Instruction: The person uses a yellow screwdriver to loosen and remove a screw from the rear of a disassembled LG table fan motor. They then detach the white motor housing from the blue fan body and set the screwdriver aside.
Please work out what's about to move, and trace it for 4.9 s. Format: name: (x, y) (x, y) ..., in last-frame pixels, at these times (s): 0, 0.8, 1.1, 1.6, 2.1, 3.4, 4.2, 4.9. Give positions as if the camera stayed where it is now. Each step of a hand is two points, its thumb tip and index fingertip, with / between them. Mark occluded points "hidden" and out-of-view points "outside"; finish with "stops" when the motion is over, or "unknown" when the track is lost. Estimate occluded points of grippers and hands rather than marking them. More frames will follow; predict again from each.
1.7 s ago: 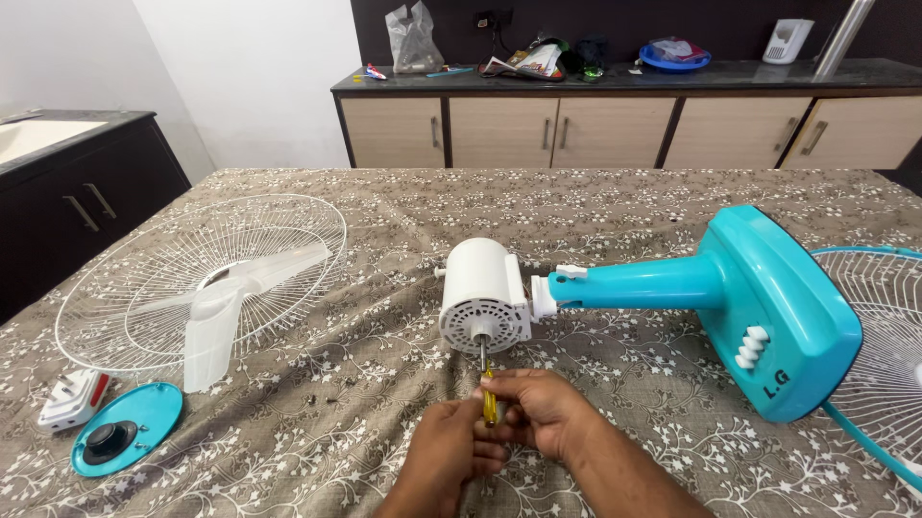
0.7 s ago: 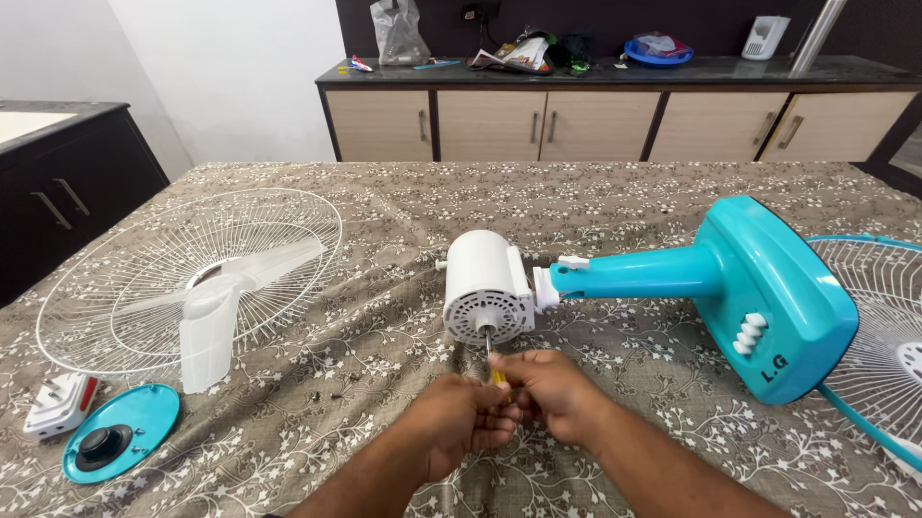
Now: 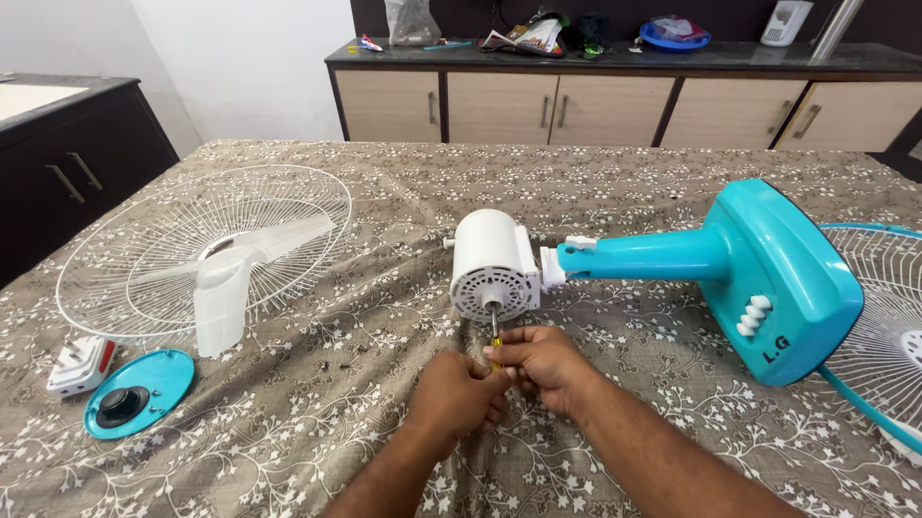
yellow screwdriver: (497, 350) (492, 345) (501, 353) (497, 358) (498, 352) (578, 322) (578, 328) (571, 331)
left hand: (511, 372)/(499, 397) (484, 348)/(505, 363) (486, 361)/(509, 384) (491, 374)/(513, 385) (505, 378)/(519, 392) (480, 321)/(478, 313) (498, 319)/(484, 322) (332, 349)/(324, 351)
right hand: (489, 351)/(497, 345) (507, 325)/(500, 345) (492, 349)/(492, 348) (500, 344)/(491, 355) (498, 349)/(496, 359) (570, 339)/(585, 336) (569, 343)/(585, 344) (565, 341)/(586, 345)

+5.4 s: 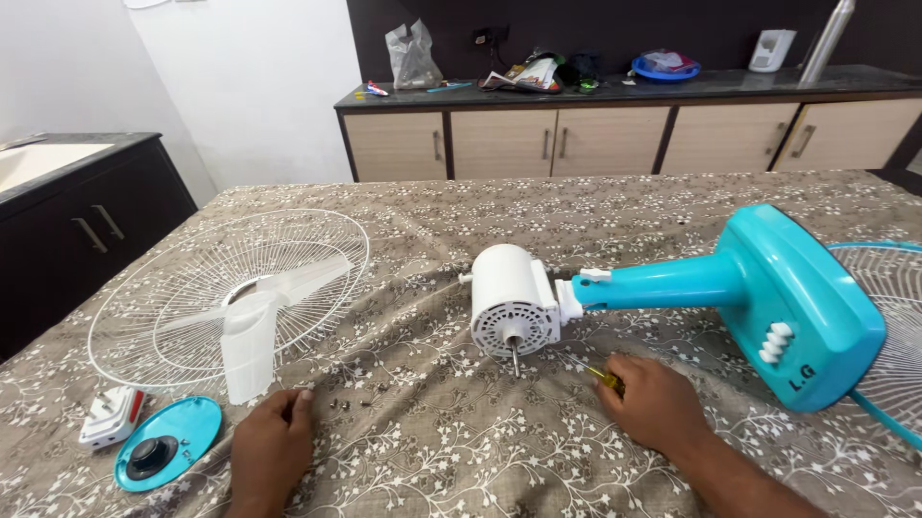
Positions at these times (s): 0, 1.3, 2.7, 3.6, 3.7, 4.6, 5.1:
yellow screwdriver: (608, 380) (312, 394) (358, 385) stops
left hand: (312, 393)/(305, 399) (296, 404)/(289, 407) (522, 343)/(485, 282) stops
right hand: (598, 387)/(615, 382) (618, 439)/(624, 393) (609, 262)/(588, 241) (579, 282)/(596, 258) (579, 293)/(581, 263) (575, 296)/(587, 279) (582, 296)/(603, 267)

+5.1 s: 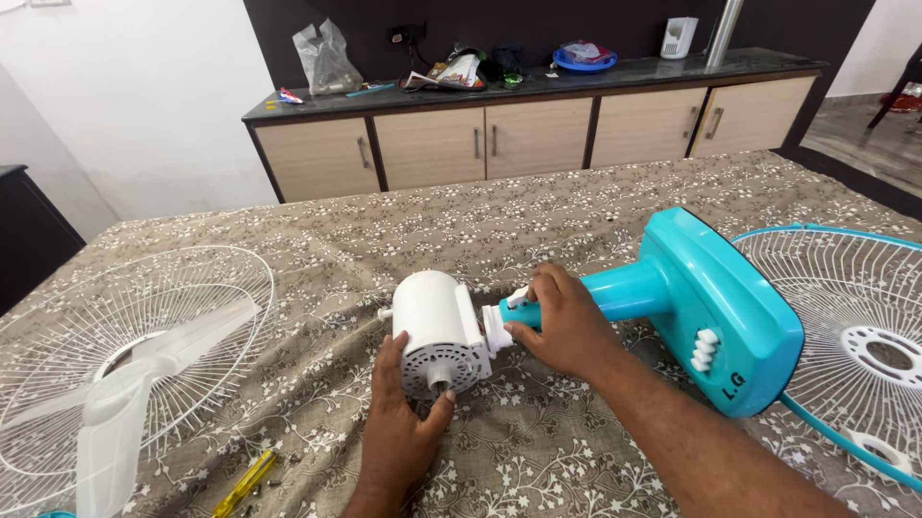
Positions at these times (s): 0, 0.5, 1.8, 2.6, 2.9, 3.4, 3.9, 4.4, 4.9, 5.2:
blue table fan body with white motor: (602, 296) (602, 297) (624, 318) (604, 325) stops
small white wing knob: (519, 296) (519, 296) (530, 340) (531, 325) (537, 339) stops
left hand: (446, 395)/(401, 332) (448, 392)/(392, 331) (424, 405)/(407, 381) (542, 333)/(514, 353) (537, 349)/(551, 297) (541, 362)/(556, 331) (534, 341)/(534, 330) (543, 330)/(537, 359) (421, 418)/(388, 354) (443, 442)/(383, 366)
right hand: (513, 330)/(533, 296) (511, 315)/(518, 282) (525, 354)/(527, 332) (570, 366)/(569, 292) (570, 369)/(570, 295) (568, 370)/(569, 297) (568, 372)/(568, 300) (567, 372)/(567, 300) (534, 371)/(567, 311) (518, 357)/(534, 322)

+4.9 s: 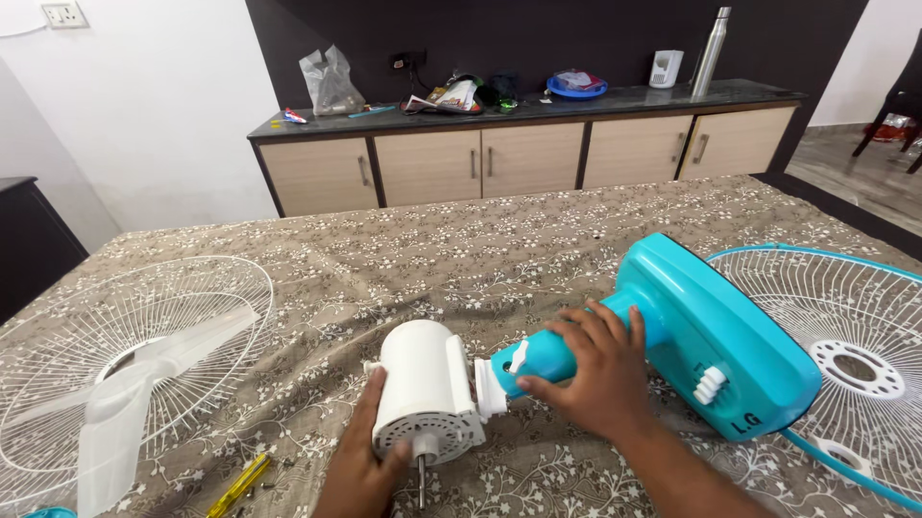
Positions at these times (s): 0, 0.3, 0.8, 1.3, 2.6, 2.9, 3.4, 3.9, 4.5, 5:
small white wing knob: (519, 355) (518, 356) (514, 352) (516, 358) (518, 355) (516, 352) (516, 358) (515, 347) (511, 360) (541, 347)
left hand: (409, 428)/(378, 365) (430, 453)/(373, 378) (427, 454)/(372, 378) (428, 452)/(371, 380) (427, 447)/(375, 374) (425, 444)/(376, 375) (423, 439)/(375, 371) (419, 438)/(372, 376) stops
right hand: (519, 384)/(551, 326) (504, 370)/(520, 336) (521, 359)/(514, 338) (540, 369)/(521, 371) (504, 386)/(509, 363) (517, 355)/(530, 349) (530, 356)/(510, 353) (537, 361)/(529, 368) (508, 377)/(508, 352) (528, 352)/(532, 340)

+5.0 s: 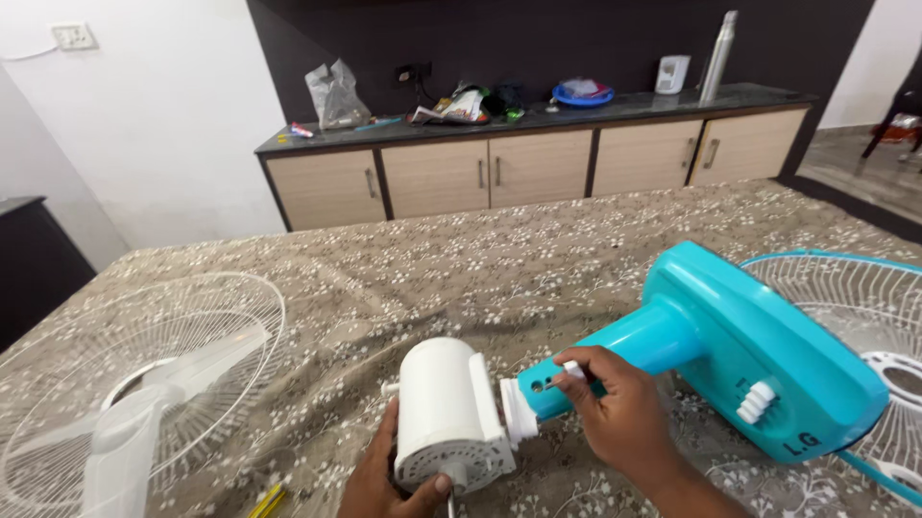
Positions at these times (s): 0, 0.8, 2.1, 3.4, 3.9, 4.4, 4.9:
yellow screwdriver: (267, 504) (267, 504) outside (561, 345) (548, 341) (537, 350) (537, 352)
small white wing knob: (573, 371) outside outside outside stops
left hand: (441, 471)/(392, 401) outside outside (440, 456)/(405, 400) (440, 455)/(407, 401) (441, 459)/(408, 403) (472, 361)/(469, 321)
right hand: (557, 376)/(560, 363) outside outside (547, 339)/(549, 308) (527, 341)/(536, 306) (521, 351)/(518, 328) (532, 361)/(518, 354)

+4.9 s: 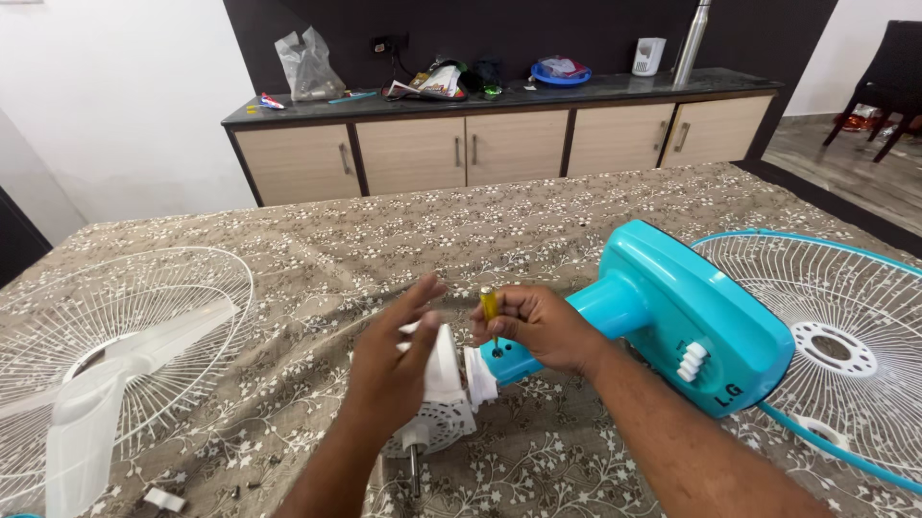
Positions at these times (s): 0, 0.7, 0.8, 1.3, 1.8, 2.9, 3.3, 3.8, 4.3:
yellow screwdriver: (491, 312) (485, 319) (478, 323) (481, 315) (477, 318) stops
left hand: (430, 321)/(430, 284) (502, 326)/(472, 322) (497, 326)/(461, 326) (491, 320)/(478, 311) (490, 328)/(483, 318) (494, 329)/(468, 304) (487, 325)/(466, 309) (496, 334)/(474, 313) (496, 333)/(475, 308)
right hand: (490, 324)/(477, 317) (481, 341)/(487, 342) (479, 342)/(483, 347) (496, 337)/(481, 328) (485, 341)/(470, 332) (479, 341)/(481, 335) (489, 328)/(476, 323) (487, 333)/(477, 328) (487, 355)/(476, 332)

